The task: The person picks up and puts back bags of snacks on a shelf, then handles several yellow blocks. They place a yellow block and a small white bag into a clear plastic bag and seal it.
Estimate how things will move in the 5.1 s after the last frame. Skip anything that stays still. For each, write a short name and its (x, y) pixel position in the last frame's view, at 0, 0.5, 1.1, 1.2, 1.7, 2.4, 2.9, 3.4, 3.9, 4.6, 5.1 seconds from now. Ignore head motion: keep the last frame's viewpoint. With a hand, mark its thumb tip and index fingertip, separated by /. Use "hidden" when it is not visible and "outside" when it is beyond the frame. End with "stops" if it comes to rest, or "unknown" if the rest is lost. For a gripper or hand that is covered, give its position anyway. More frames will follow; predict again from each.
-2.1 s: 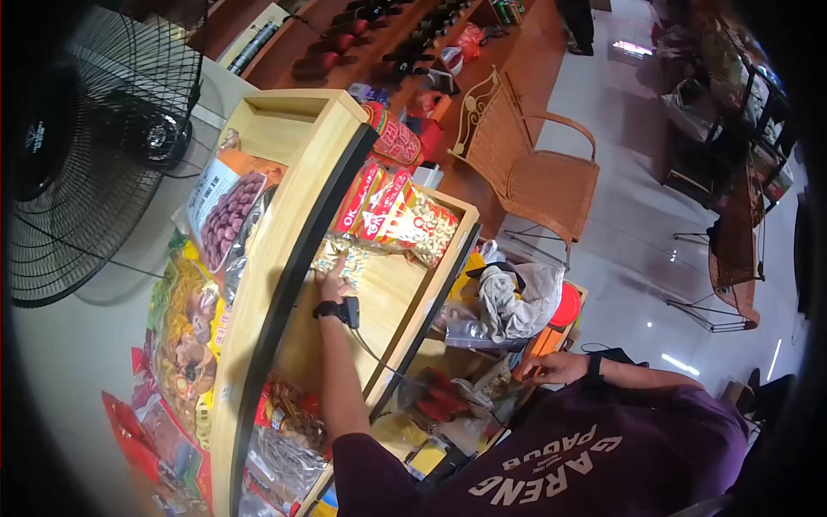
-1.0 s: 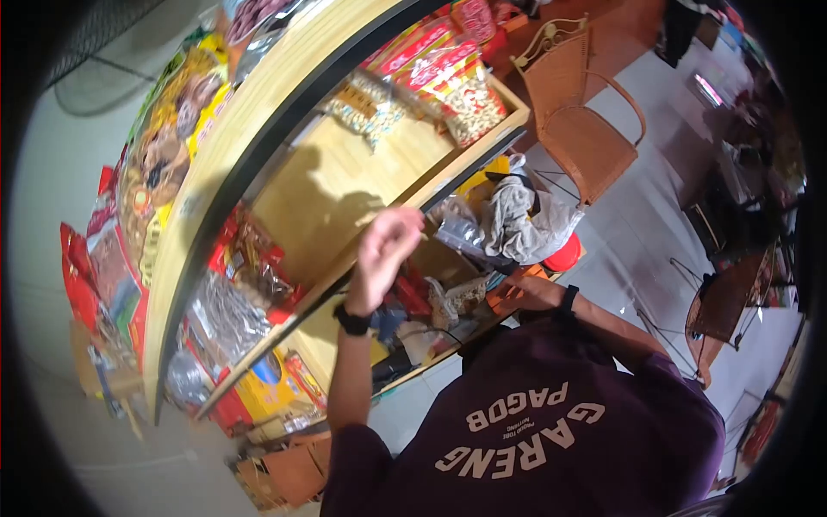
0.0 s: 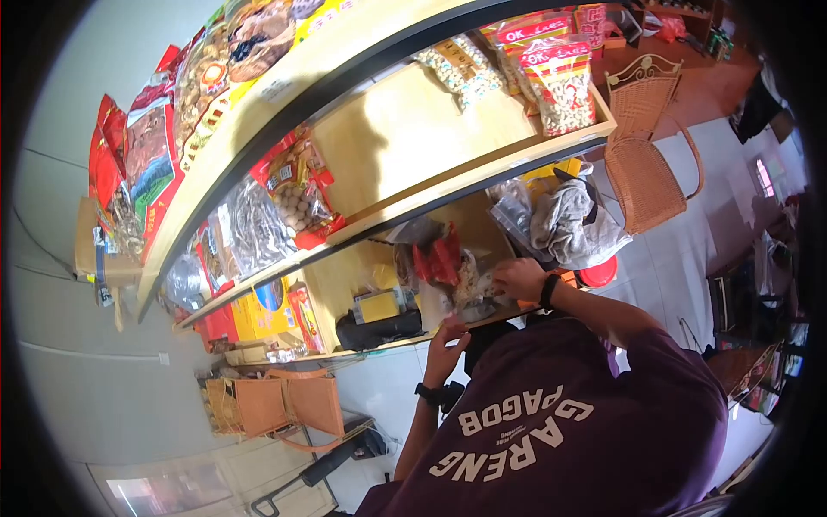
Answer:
clear bag of seeds with brown label: (460, 70) (460, 70) (460, 70) (460, 70) (460, 70) (465, 68) (471, 66) (484, 51) stops
clear bag of seeds with brown label: (474, 284) (489, 292) (491, 294) (488, 295) (490, 230) (530, 246) (534, 258) (534, 247) (495, 180) (478, 85) (478, 83)
left hand: (468, 335)/(463, 325) (522, 317)/(512, 287) (518, 324)/(511, 297) (516, 326)/(508, 299) (469, 232)/(471, 210) (470, 89)/(434, 79) (467, 72)/(441, 55) (466, 88)/(460, 85) (520, 224)/(512, 179) (499, 95)/(466, 67) (485, 84)/(476, 59)
right hand: (498, 285)/(500, 283) (520, 281)/(518, 271) (541, 266)/(543, 259) (537, 267)/(536, 254) (529, 279)/(538, 225) (562, 292)/(580, 248) (559, 298)/(576, 257) (555, 292)/(572, 249) (533, 224)/(549, 172) (526, 256)/(530, 231) (521, 289)/(518, 274)

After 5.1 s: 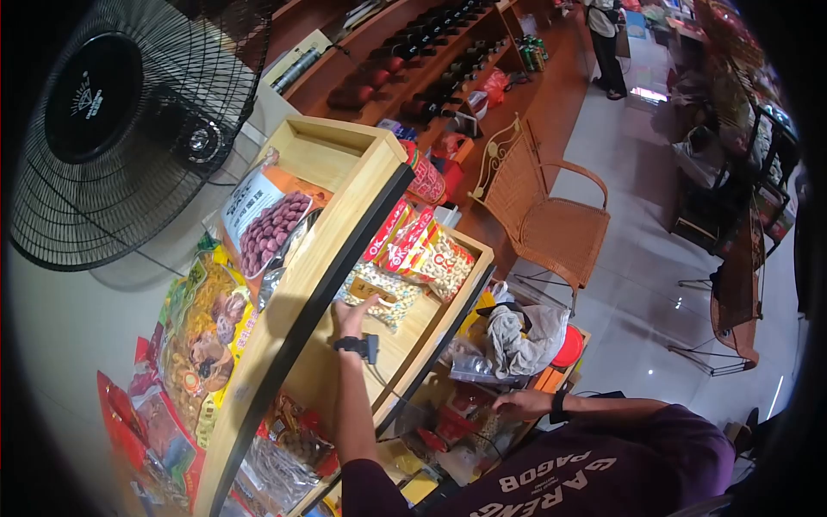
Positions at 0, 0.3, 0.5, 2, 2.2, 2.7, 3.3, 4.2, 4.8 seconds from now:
clear bag of seeds with brown label: (377, 292) (377, 292) (379, 295) (379, 295) (379, 299) (398, 308) (394, 317) stops
left hand: (378, 298)/(362, 280) (375, 295)/(352, 282) (379, 301)/(356, 292) (385, 303)/(358, 299) (387, 310)/(364, 299) (404, 320)/(383, 312) (429, 433)/(423, 429) (520, 506)/(519, 504) (510, 494)/(508, 492)
right hand: (501, 420)/(493, 411) (511, 424)/(503, 417) (511, 424)/(504, 416) (513, 427)/(505, 419) (513, 425)/(506, 419) (511, 426)/(504, 423) (497, 430)/(492, 423) (491, 422)/(470, 414) (482, 430)/(468, 430)

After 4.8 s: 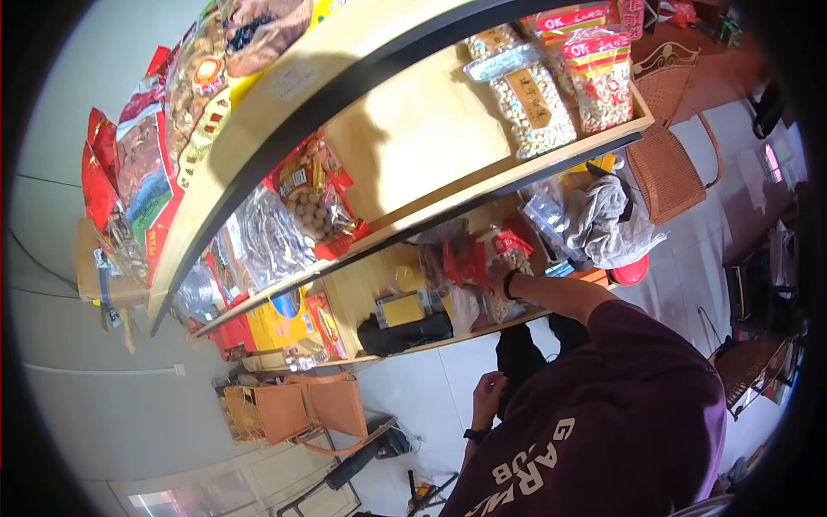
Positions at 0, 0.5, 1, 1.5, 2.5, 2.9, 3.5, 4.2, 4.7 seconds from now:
clear bag of seeds with brown label: hidden hidden (514, 308) (390, 215) (495, 64) (497, 58) (498, 49) stops
clear bag of seeds with brown label: (501, 287) (525, 310) (452, 264) (535, 77) (546, 98) (537, 84) (532, 84) (505, 80) (509, 92)
left hand: (502, 378)/(500, 373) (515, 343)/(493, 315) (501, 310)/(494, 282) (421, 247)/(408, 219) (501, 80)/(497, 75) (505, 78)/(497, 62) (487, 125)/(470, 93) (443, 309)/(443, 303) (439, 322)/(437, 312)
right hand: (509, 288)/(495, 279) (527, 325)/(517, 324) (473, 312)/(446, 313) (491, 118)/(479, 74) (524, 122)/(512, 91) (531, 145)/(516, 111) (525, 146)/(511, 110) (508, 131)/(503, 93) (504, 126)/(496, 83)

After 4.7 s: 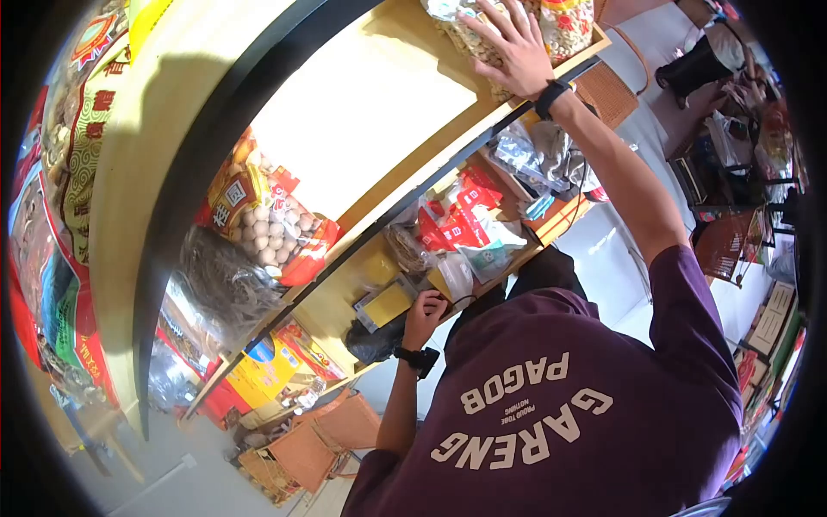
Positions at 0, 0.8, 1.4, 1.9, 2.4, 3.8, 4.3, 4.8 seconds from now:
yellow block: (386, 305) (386, 305) (386, 305) (386, 305) (386, 305) (391, 299) (381, 309) (312, 178)
left hand: (446, 302)/(437, 294) (445, 290)/(447, 285) (447, 299)/(441, 295) (450, 299)/(442, 296) (461, 312)/(447, 300) (398, 316)/(378, 291) (380, 314)/(368, 297) (350, 201)/(317, 170)

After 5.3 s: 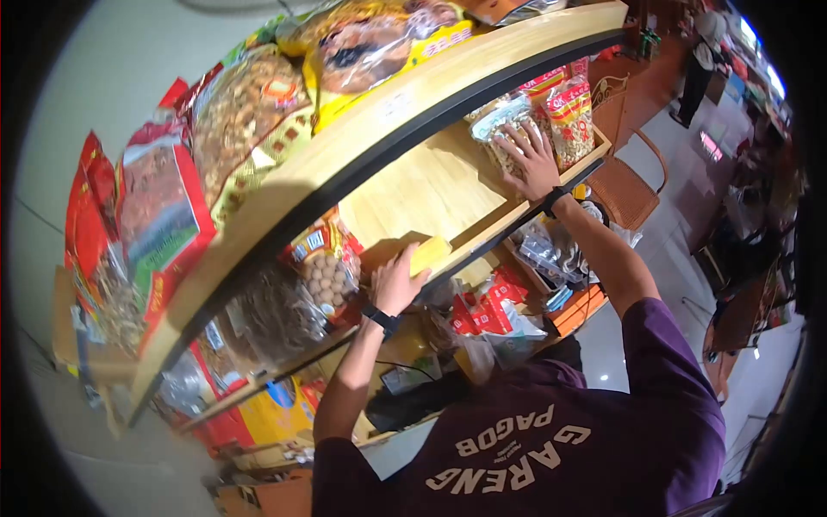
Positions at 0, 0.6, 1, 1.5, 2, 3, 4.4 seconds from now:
yellow block: (428, 255) (414, 263) (414, 263) (414, 263) (414, 263) hidden (411, 242)
yellow block: (464, 364) (464, 364) (466, 364) (441, 377) (444, 298) (482, 217) (474, 222)
left hand: (427, 271)/(416, 243) (466, 373)/(453, 368) (481, 363)/(466, 354) (441, 386)/(431, 369) (441, 313)/(420, 273) (471, 248)/(460, 204) (421, 253)/(393, 242)
right hand: (506, 173)/(496, 137) (530, 332)/(523, 314) (532, 365)/(532, 351) (505, 369)/(502, 362) (473, 322)/(458, 310) (522, 296)/(516, 292) (463, 221)/(475, 208)

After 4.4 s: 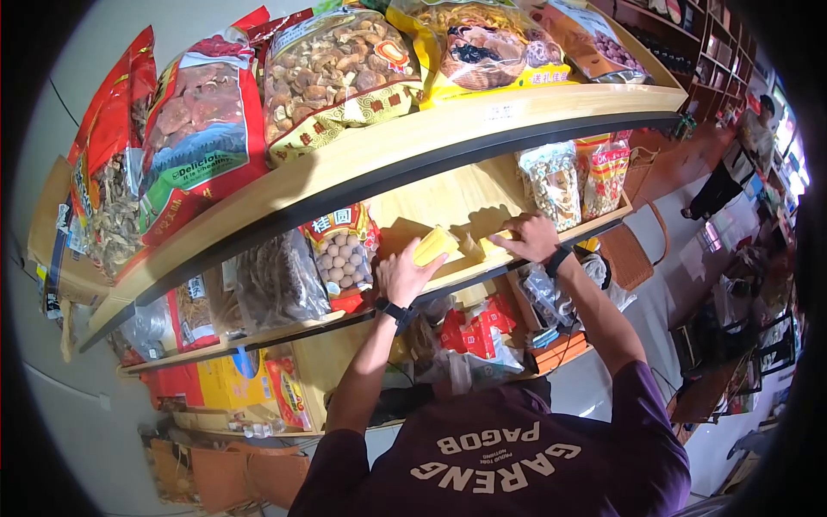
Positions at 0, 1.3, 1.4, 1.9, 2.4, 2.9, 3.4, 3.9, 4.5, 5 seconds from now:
yellow block: (434, 246) (449, 260) (447, 259) (439, 264) stops
small red and white bag: (457, 372) (457, 372) (457, 372) (457, 372) (458, 372) (460, 365) (456, 360) (491, 343) (523, 313) (536, 290)
left hand: (445, 259)/(418, 241) (460, 280)/(448, 249) (459, 278)/(453, 247) (456, 361)/(451, 353) (465, 367)/(458, 363) (462, 340)/(468, 334) (442, 337)/(449, 336) (474, 334)/(480, 328) (507, 305)/(489, 299) (539, 332)/(538, 310)
right hand: (494, 240)/(504, 231) (487, 270)/(475, 236) (486, 272)/(476, 239) (479, 364)/(479, 352) (478, 389)/(477, 385) (497, 383)/(495, 380) (512, 373)/(508, 366) (511, 360)/(505, 331) (530, 345)/(524, 325) (558, 323)/(551, 296)

